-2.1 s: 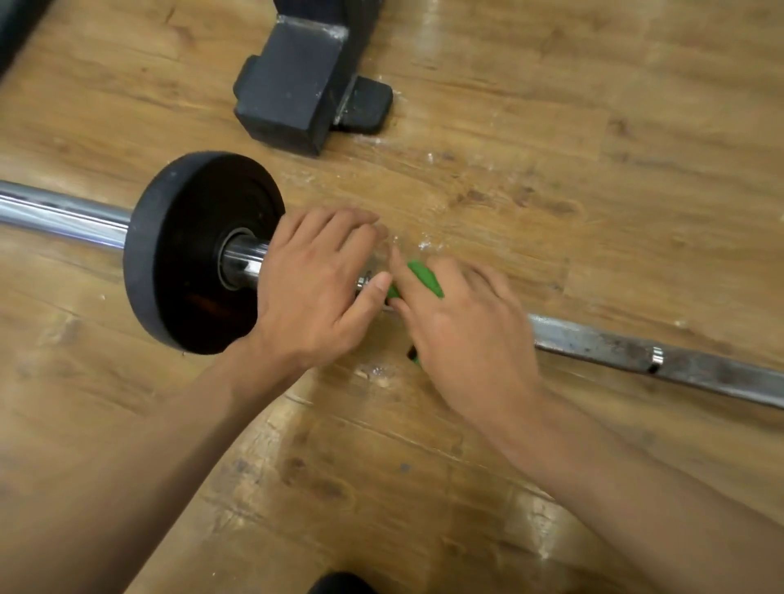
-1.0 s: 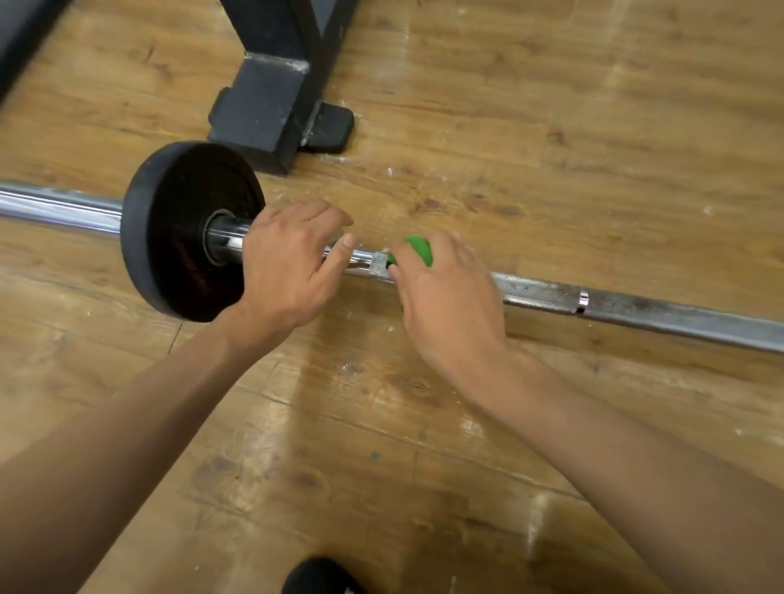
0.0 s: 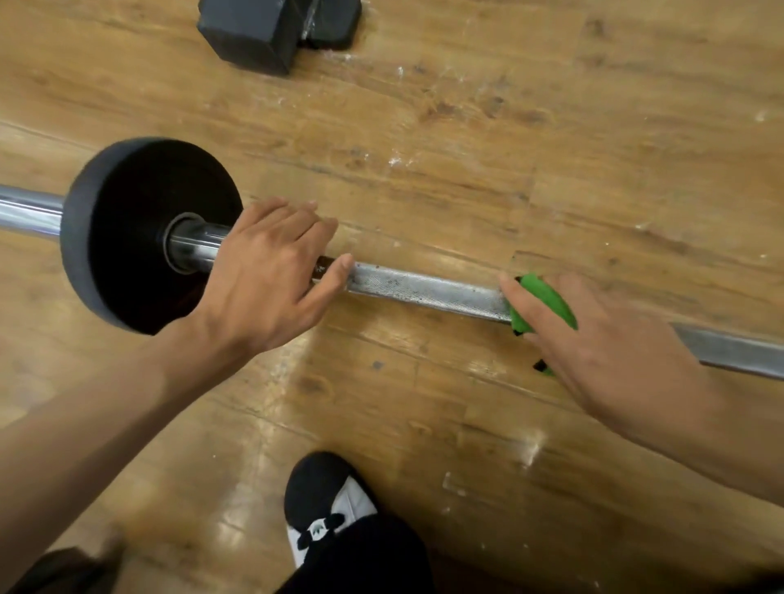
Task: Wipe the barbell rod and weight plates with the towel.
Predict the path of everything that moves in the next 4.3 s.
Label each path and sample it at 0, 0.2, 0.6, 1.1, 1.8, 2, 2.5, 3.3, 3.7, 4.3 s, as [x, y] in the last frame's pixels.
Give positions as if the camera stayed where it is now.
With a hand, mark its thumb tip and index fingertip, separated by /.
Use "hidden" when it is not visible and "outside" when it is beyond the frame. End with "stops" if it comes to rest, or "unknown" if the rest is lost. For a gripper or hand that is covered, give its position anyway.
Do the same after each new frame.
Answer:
green towel with black trim: [544, 305] [408, 288] [569, 388] [469, 427] [513, 342] [432, 262] [510, 165] [443, 120] [495, 179] [475, 246]
steel barbell with black weight plate: [368, 280] [358, 301] [350, 355] [335, 414] [358, 325] [374, 267] [409, 162] [405, 123] [410, 151] [392, 258]
left hand: [344, 249]/[325, 226] [329, 275]/[316, 235] [318, 341]/[302, 282] [313, 381]/[299, 321] [331, 230]/[326, 205] [356, 191]/[352, 164] [375, 94]/[369, 75] [378, 63]/[372, 89] [371, 114]/[368, 98] [350, 244]/[338, 203]
right hand: [533, 338]/[515, 271] [384, 306]/[370, 240] [546, 422]/[512, 352] [510, 466]/[446, 393] [514, 356]/[498, 304] [423, 280]/[420, 226] [484, 182]/[494, 126] [432, 146]/[414, 76] [474, 135]/[490, 134] [447, 259]/[459, 245]

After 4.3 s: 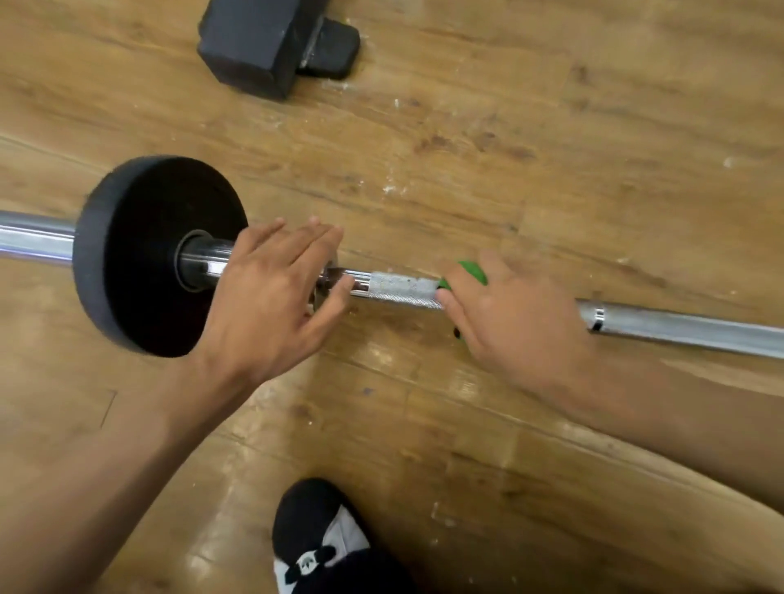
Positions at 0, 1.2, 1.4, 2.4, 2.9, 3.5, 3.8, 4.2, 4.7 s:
green towel with black trim: [468, 277] [545, 453] [424, 396] [463, 338] [418, 292] [408, 223] [452, 201] [405, 161] [396, 166]
steel barbell with black weight plate: [386, 287] [367, 427] [364, 415] [378, 337] [378, 292] [369, 228] [400, 197] [371, 163] [365, 157]
left hand: [345, 273]/[334, 230] [329, 398]/[310, 375] [332, 386]/[311, 367] [317, 329]/[297, 249] [325, 291]/[302, 226] [331, 191]/[323, 172] [343, 176]/[325, 134] [358, 156]/[329, 121] [358, 153]/[328, 116]
right hand: [440, 289]/[452, 275] [512, 448]/[536, 429] [380, 420]/[413, 381] [454, 365]/[448, 301] [448, 320]/[438, 255] [415, 248]/[404, 190] [460, 209]/[458, 169] [400, 162]/[408, 129] [398, 179]/[404, 140]

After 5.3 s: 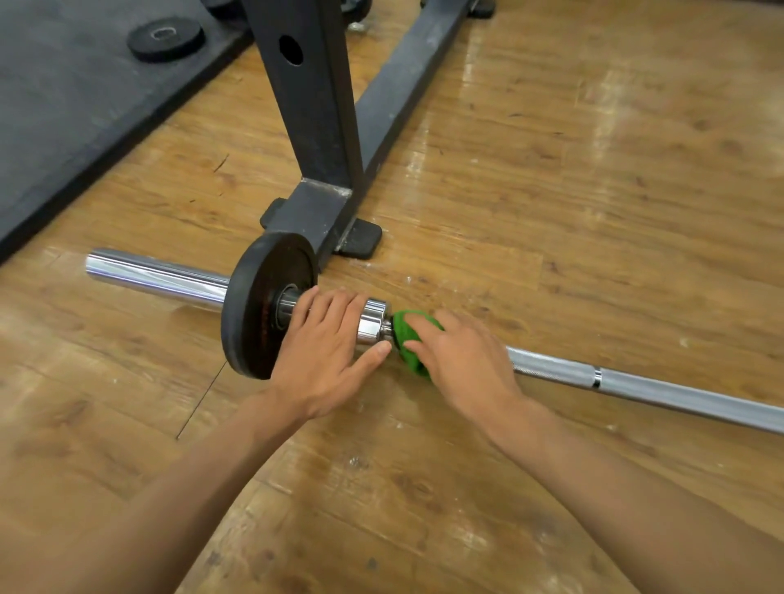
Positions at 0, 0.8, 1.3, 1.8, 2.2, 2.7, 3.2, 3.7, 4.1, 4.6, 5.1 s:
green towel with black trim: [413, 336] [446, 351] [460, 354] [469, 364] [424, 383] [410, 436] [412, 503] outside outside [363, 545] [305, 490]
steel barbell with black weight plate: [387, 328] [410, 340] [419, 343] [418, 346] [393, 366] [377, 417] [370, 475] [348, 551] [308, 559] [315, 565] [263, 498]
left hand: [386, 333]/[361, 300] [386, 342]/[358, 308] [387, 342]/[358, 308] [387, 349]/[357, 312] [378, 392]/[351, 334] [374, 402]/[364, 360] [349, 476]/[344, 419] [324, 542]/[315, 474] [313, 566]/[303, 501] [316, 524]/[299, 465] [246, 455]/[244, 385]
right hand: [410, 347]/[416, 329] [441, 353]/[450, 351] [457, 361]/[461, 350] [466, 359]/[462, 344] [417, 368]/[418, 351] [399, 421]/[402, 416] [399, 477]/[403, 474] [377, 548]/[401, 572] [322, 579]/[333, 579] [347, 493]/[341, 466] [280, 537]/[301, 473]

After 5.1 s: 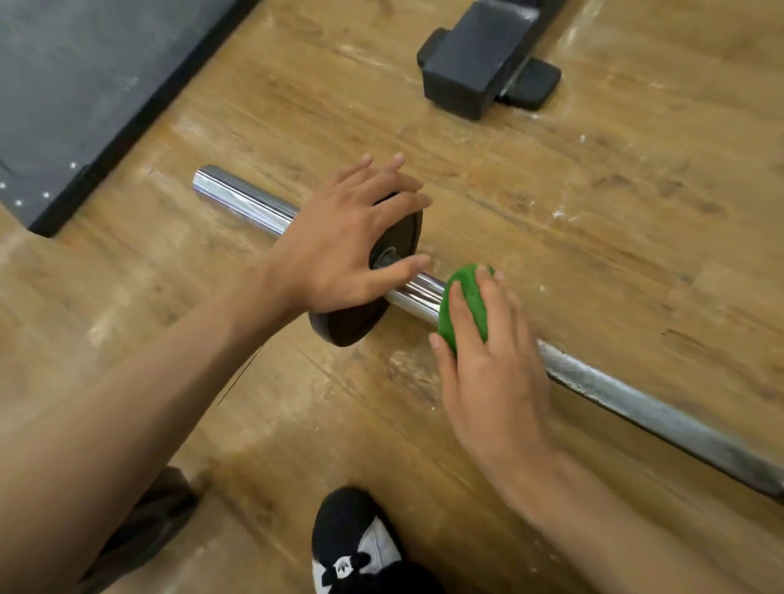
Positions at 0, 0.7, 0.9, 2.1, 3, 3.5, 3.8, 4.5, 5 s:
green towel with black trim: [466, 304] [495, 239] [477, 243] [482, 227] [475, 248] [494, 199] [456, 249] [445, 277] [447, 291]
steel barbell with black weight plate: [429, 299] [460, 244] [449, 236] [564, 261] [465, 216] [499, 253] [501, 259] [483, 307] [426, 299]
left hand: [428, 251]/[421, 196] [447, 179]/[441, 135] [443, 184]/[431, 137] [465, 163]/[464, 107] [461, 174]/[455, 120] [450, 175]/[449, 112] [437, 197]/[427, 122] [410, 252]/[405, 188] [426, 240]/[421, 189]
right hand: [441, 333]/[460, 291] [482, 273]/[511, 229] [472, 284]/[484, 232] [457, 250]/[482, 214] [462, 225]/[486, 223] [502, 193]/[496, 219] [467, 223]/[482, 240] [449, 264]/[455, 251] [455, 281]/[449, 289]

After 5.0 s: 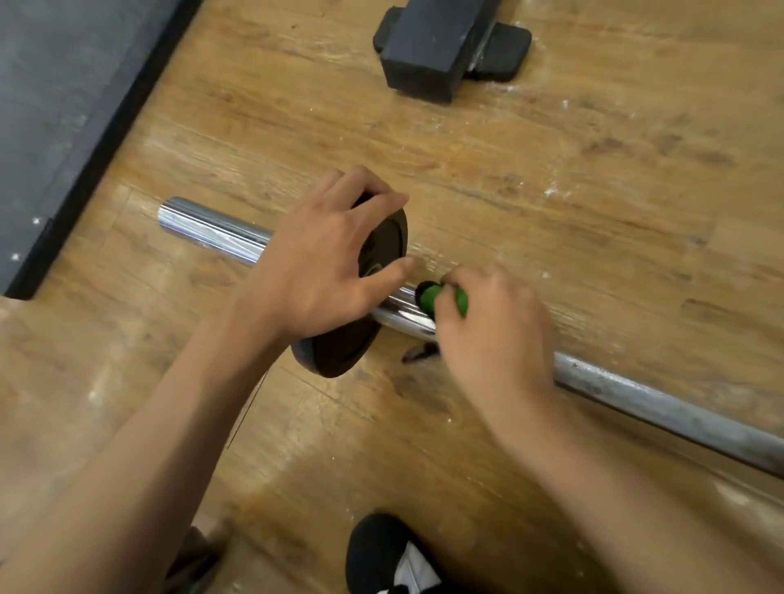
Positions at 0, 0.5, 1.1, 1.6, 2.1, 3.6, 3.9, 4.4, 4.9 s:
green towel with black trim: [445, 301] [448, 338] [421, 353] [396, 343] [391, 279] hidden [428, 246] [402, 329] [393, 263]
steel barbell with black weight plate: [423, 316] [530, 386] [403, 376] [505, 396] [518, 349] [559, 242] [540, 299] [507, 397] [527, 351]
left hand: [411, 257]/[398, 197] [385, 300]/[380, 240] [366, 328]/[365, 271] [352, 315]/[341, 252] [348, 327]/[330, 246] [389, 173]/[383, 141] [380, 194]/[395, 162] [341, 325]/[343, 259] [369, 224]/[369, 189]
right hand: [451, 291]/[446, 298] [411, 379]/[421, 336] [425, 334]/[426, 359] [410, 377]/[418, 317] [393, 258]/[421, 263] [425, 157]/[444, 190] [406, 243]/[419, 222] [359, 390]/[379, 305] [381, 278]/[409, 246]

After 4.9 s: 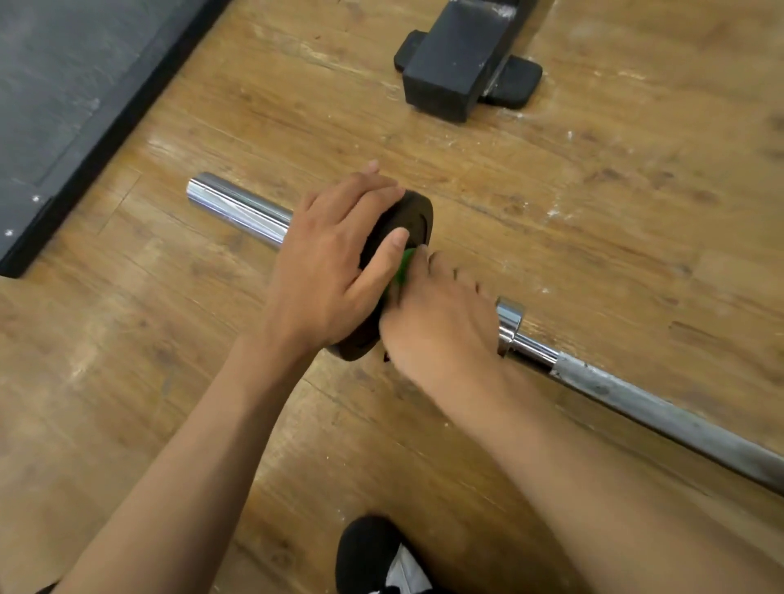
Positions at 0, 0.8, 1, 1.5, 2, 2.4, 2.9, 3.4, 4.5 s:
green towel with black trim: [407, 266] [486, 207] [465, 160] [461, 159] [429, 236] [389, 330] [394, 337] [447, 260] [345, 187]
steel barbell with black weight plate: [537, 354] [576, 256] [592, 229] [600, 222] [567, 304] [517, 381] [529, 405] [535, 352] [535, 352]
left hand: [397, 223]/[395, 192] [433, 168]/[434, 119] [448, 125]/[458, 92] [446, 137]/[450, 93] [414, 202]/[407, 159] [372, 306]/[378, 246] [379, 287]/[388, 241] [407, 129]/[402, 191] [328, 203]/[349, 140]
right hand: [395, 278]/[422, 251] [444, 256]/[460, 198] [464, 159]/[482, 164] [466, 146]/[470, 186] [424, 237]/[446, 229] [402, 291]/[409, 297] [401, 354]/[426, 331] [457, 223]/[482, 243] [351, 153]/[358, 140]

